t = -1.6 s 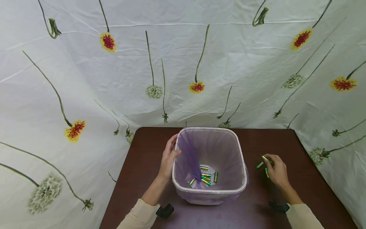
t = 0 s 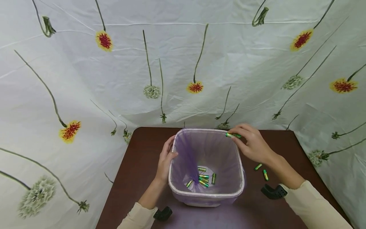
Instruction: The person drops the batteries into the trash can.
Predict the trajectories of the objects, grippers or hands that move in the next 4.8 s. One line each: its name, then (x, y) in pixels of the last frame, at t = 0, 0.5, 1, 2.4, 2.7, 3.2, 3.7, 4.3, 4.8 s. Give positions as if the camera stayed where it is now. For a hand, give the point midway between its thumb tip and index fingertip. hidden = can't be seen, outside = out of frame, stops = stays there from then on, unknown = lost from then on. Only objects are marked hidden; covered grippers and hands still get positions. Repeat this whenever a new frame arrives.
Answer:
green and gold battery: (233, 135) (222, 135) hidden hidden hidden hidden hidden hidden hidden
right hand: (223, 136) (211, 137) (212, 134) (245, 140) (249, 146) (252, 151) (253, 156) (254, 162) (256, 170)

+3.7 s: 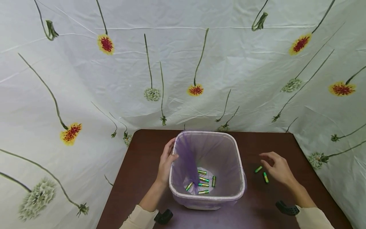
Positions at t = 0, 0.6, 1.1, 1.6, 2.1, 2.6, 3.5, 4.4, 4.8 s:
green and gold battery: (266, 177) (266, 177) (266, 177) (265, 177) (265, 177) (268, 173) (266, 162) (261, 149) (256, 146)
right hand: (253, 158) (254, 164) (256, 172) (257, 176) (258, 177) (260, 173) (258, 163) (253, 150) (249, 147)

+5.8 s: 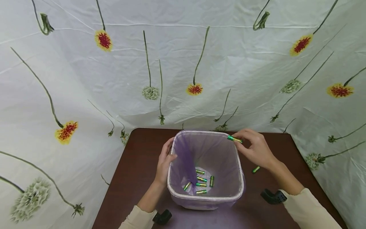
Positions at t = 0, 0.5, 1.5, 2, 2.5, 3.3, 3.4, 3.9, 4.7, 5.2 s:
green and gold battery: (235, 139) (216, 146) hidden hidden hidden hidden hidden hidden hidden hidden
right hand: (226, 140) (213, 139) (230, 141) (238, 142) (243, 148) (248, 162) (249, 164) (247, 168) (246, 168) (251, 166)

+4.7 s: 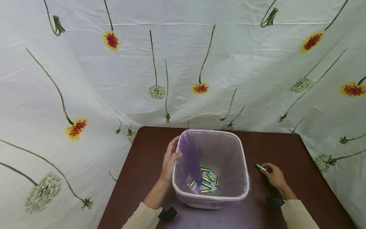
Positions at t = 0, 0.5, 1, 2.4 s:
green and gold battery: (261, 168) (265, 165) (265, 155) (245, 138)
right hand: (253, 168) (258, 166) (256, 156) (236, 139)

